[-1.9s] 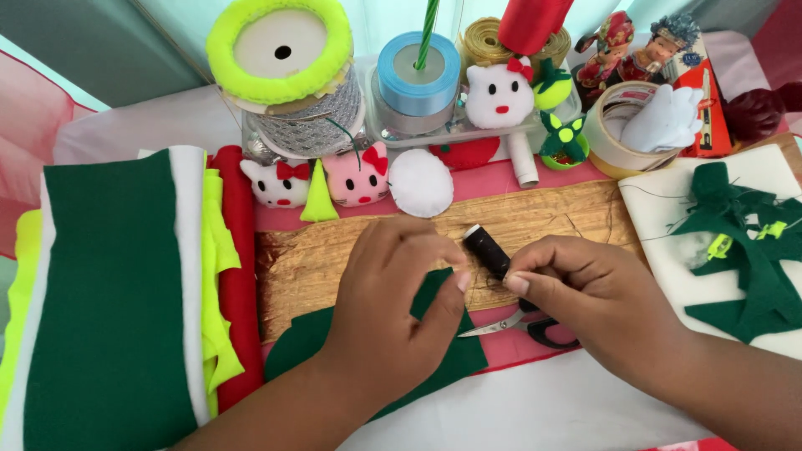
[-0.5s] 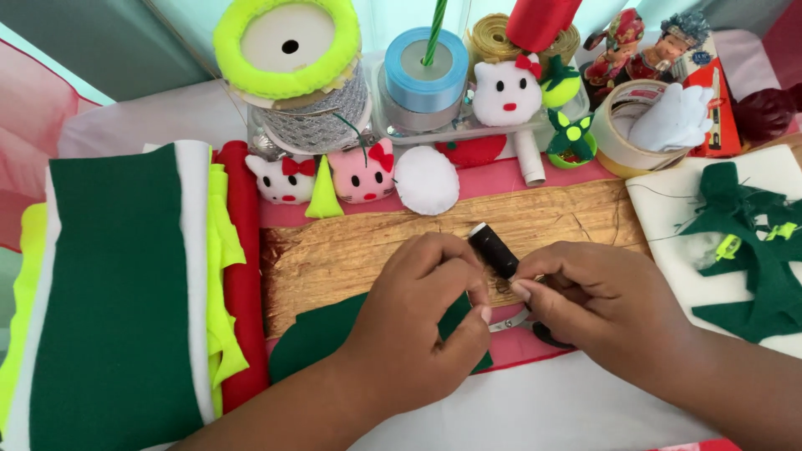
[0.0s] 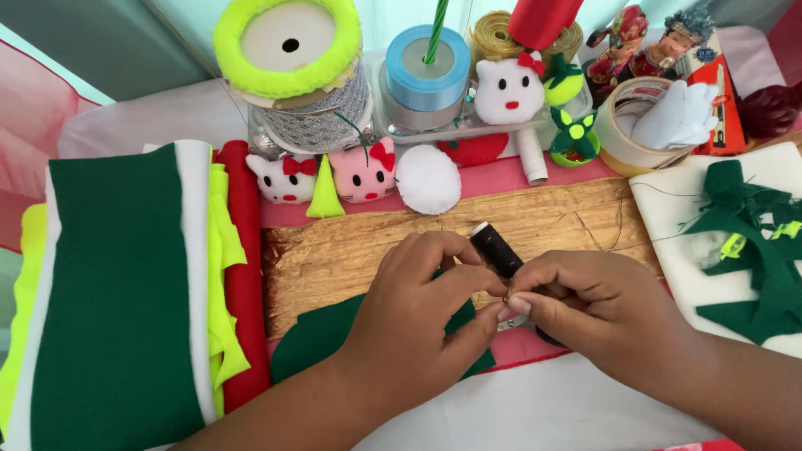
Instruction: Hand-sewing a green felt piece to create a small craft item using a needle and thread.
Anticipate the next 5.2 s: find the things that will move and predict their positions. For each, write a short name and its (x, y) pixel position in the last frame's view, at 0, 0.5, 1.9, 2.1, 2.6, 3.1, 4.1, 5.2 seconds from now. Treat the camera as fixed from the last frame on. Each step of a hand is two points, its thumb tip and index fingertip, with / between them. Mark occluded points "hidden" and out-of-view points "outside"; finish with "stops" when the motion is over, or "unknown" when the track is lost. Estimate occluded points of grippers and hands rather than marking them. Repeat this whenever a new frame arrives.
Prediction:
black sewing thread with needle: (505, 298) (508, 304) (512, 296) (511, 297) (514, 282) (519, 274) (483, 296) (490, 295)
left hand: (502, 307)/(503, 289) (500, 312)/(505, 301) (502, 306)/(496, 292) (501, 307)/(497, 289) (491, 292)/(485, 291) (481, 301)/(473, 304) (469, 281)/(470, 292) (488, 286)/(502, 288)
right hand: (517, 302)/(515, 309) (517, 308)/(511, 304) (528, 292)/(521, 298) (527, 295)/(521, 301) (543, 273)/(537, 280) (562, 249)/(562, 255) (522, 292)/(514, 289) (530, 301)/(512, 281)

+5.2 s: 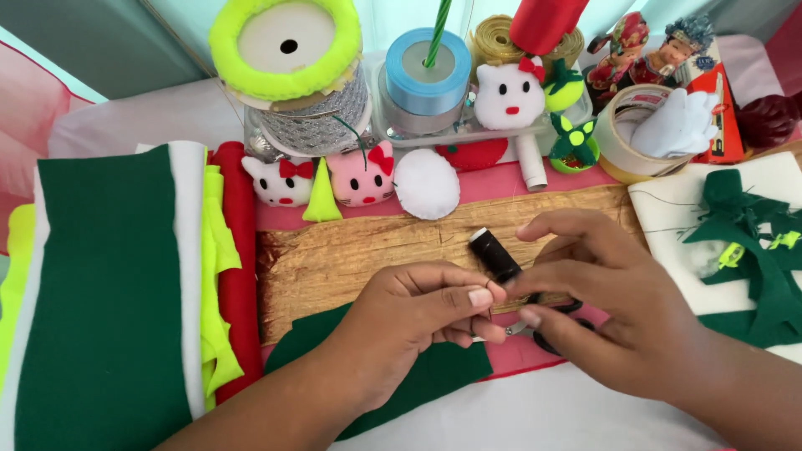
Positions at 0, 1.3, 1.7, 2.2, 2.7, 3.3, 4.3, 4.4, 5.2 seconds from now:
black sewing thread with needle: (491, 301) (502, 297) (501, 295) (498, 301) (499, 304) (501, 311) (483, 314) stops
left hand: (488, 292)/(503, 293) (492, 291)/(506, 288) (493, 291)/(502, 285) (489, 292)/(492, 281) (494, 293)/(498, 285) (495, 303)/(505, 300) (475, 285)/(484, 280) (474, 285)/(483, 278) (474, 282)/(480, 273)
right hand: (532, 308)/(513, 287) (530, 301)/(517, 287) (522, 307)/(512, 294) (524, 332)/(511, 317) (503, 310)/(484, 302) (507, 317)/(499, 320) (504, 345)/(488, 354) (503, 349)/(488, 357) (501, 358)/(486, 364)

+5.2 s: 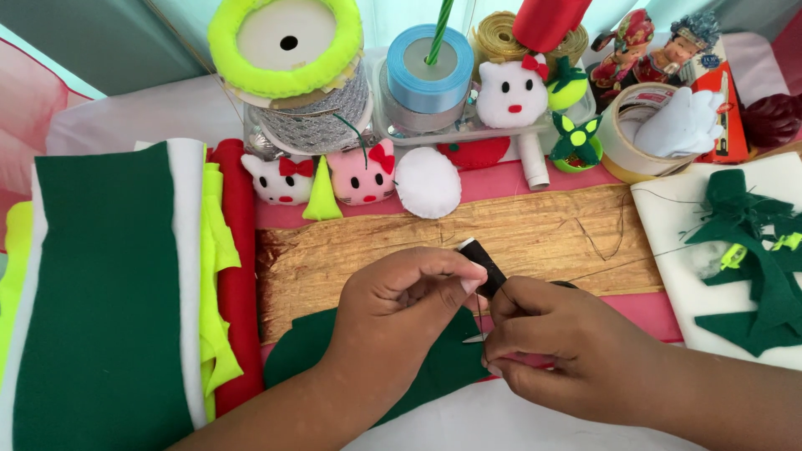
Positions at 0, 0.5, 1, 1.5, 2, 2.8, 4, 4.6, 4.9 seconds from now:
black sewing thread with needle: (479, 316) (486, 308) (493, 320) (487, 318) (478, 307) (508, 314) (501, 312) (492, 307) (491, 305)
left hand: (474, 285)/(480, 276) (481, 287)/(486, 282) (492, 302)/(501, 293) (480, 288)/(481, 287) (458, 268)/(465, 257) (503, 319)/(516, 281) (490, 316)/(502, 269) (490, 308)/(484, 261) (490, 306)/(483, 257)
right hand: (500, 360)/(485, 366) (497, 342)/(491, 334) (499, 334)/(484, 335) (492, 347)/(487, 352) (510, 319)/(500, 312) (518, 310)/(521, 317) (521, 311)/(514, 283) (512, 318)/(491, 297) (508, 319)/(490, 295)

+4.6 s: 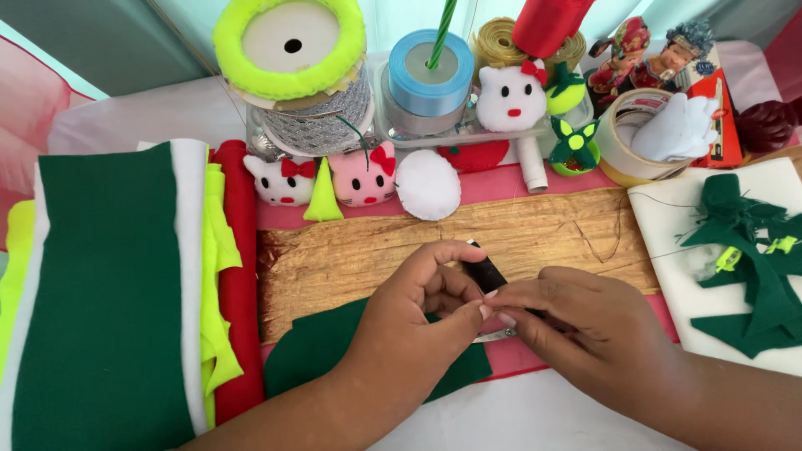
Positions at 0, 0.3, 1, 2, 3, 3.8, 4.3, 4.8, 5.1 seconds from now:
black sewing thread with needle: (491, 307) (490, 305) (494, 303) (513, 306) (498, 310) (498, 306) (512, 285) stops
left hand: (489, 307)/(483, 261) (489, 306)/(482, 257) (483, 305)/(481, 257) (500, 315)/(501, 309) (488, 318)/(487, 314) (489, 314)/(489, 309) (468, 287)/(472, 294) (463, 291)/(468, 300) (461, 288)/(466, 294)
right hand: (511, 317)/(490, 296) (508, 319)/(489, 294) (522, 310)/(503, 290) (514, 291)/(512, 301) (504, 308)/(501, 311) (506, 301)/(505, 308) (551, 270)/(536, 242) (555, 265)/(550, 241) (569, 260)/(566, 235)

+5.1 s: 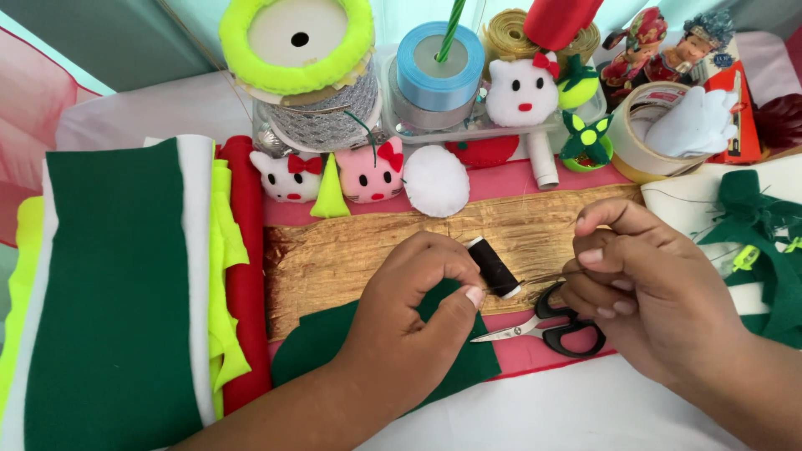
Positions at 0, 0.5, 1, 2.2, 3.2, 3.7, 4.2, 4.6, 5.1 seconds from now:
black sewing thread with needle: (525, 282) (520, 275) (520, 272) (483, 296) (518, 320) (511, 317) (515, 310) (520, 312) (521, 305)
left hand: (472, 287)/(478, 293) (456, 273)/(462, 282) (455, 271)/(458, 283) (450, 282)/(455, 287) (510, 326)/(522, 321) (504, 307)/(514, 303) (507, 311)/(519, 306) (513, 318)/(527, 312) (506, 306)/(521, 299)
right hand: (583, 258)/(580, 233) (580, 260)/(577, 235) (587, 263)/(591, 235) (519, 309)/(500, 310) (565, 269)/(558, 251) (529, 321)/(515, 292) (537, 309)/(523, 285) (533, 308)/(521, 297) (545, 301)/(537, 303)

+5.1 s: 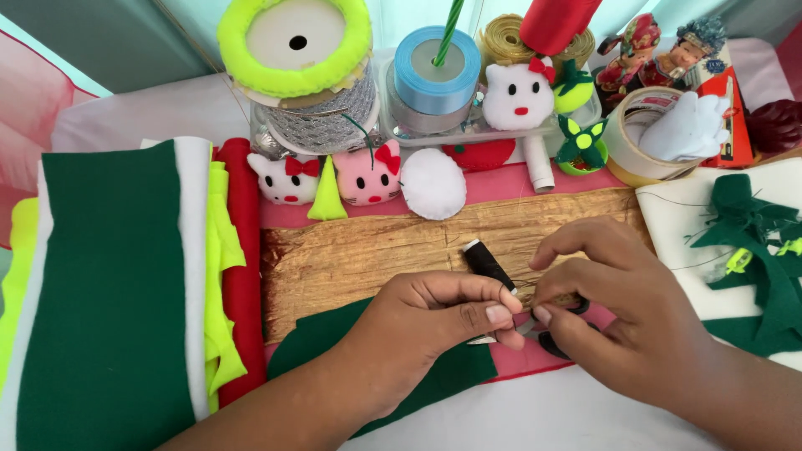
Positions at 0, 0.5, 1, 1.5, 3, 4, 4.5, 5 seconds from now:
black sewing thread with needle: (520, 309) (517, 312) (512, 306) (497, 304) (511, 325) (526, 299) (526, 321) (535, 314)
left hand: (505, 311)/(520, 303) (507, 314)/(524, 313) (503, 303)/(514, 298) (496, 295)/(503, 282) (505, 313)/(515, 303) (521, 321)/(491, 315) (525, 331)/(529, 320) (515, 334)/(511, 337)
right hand: (543, 306)/(536, 308) (531, 312)/(520, 306) (528, 321)/(529, 310) (514, 322)/(503, 301) (514, 324)/(493, 317) (538, 297)/(523, 293) (529, 317)/(520, 295) (558, 290)/(550, 276)

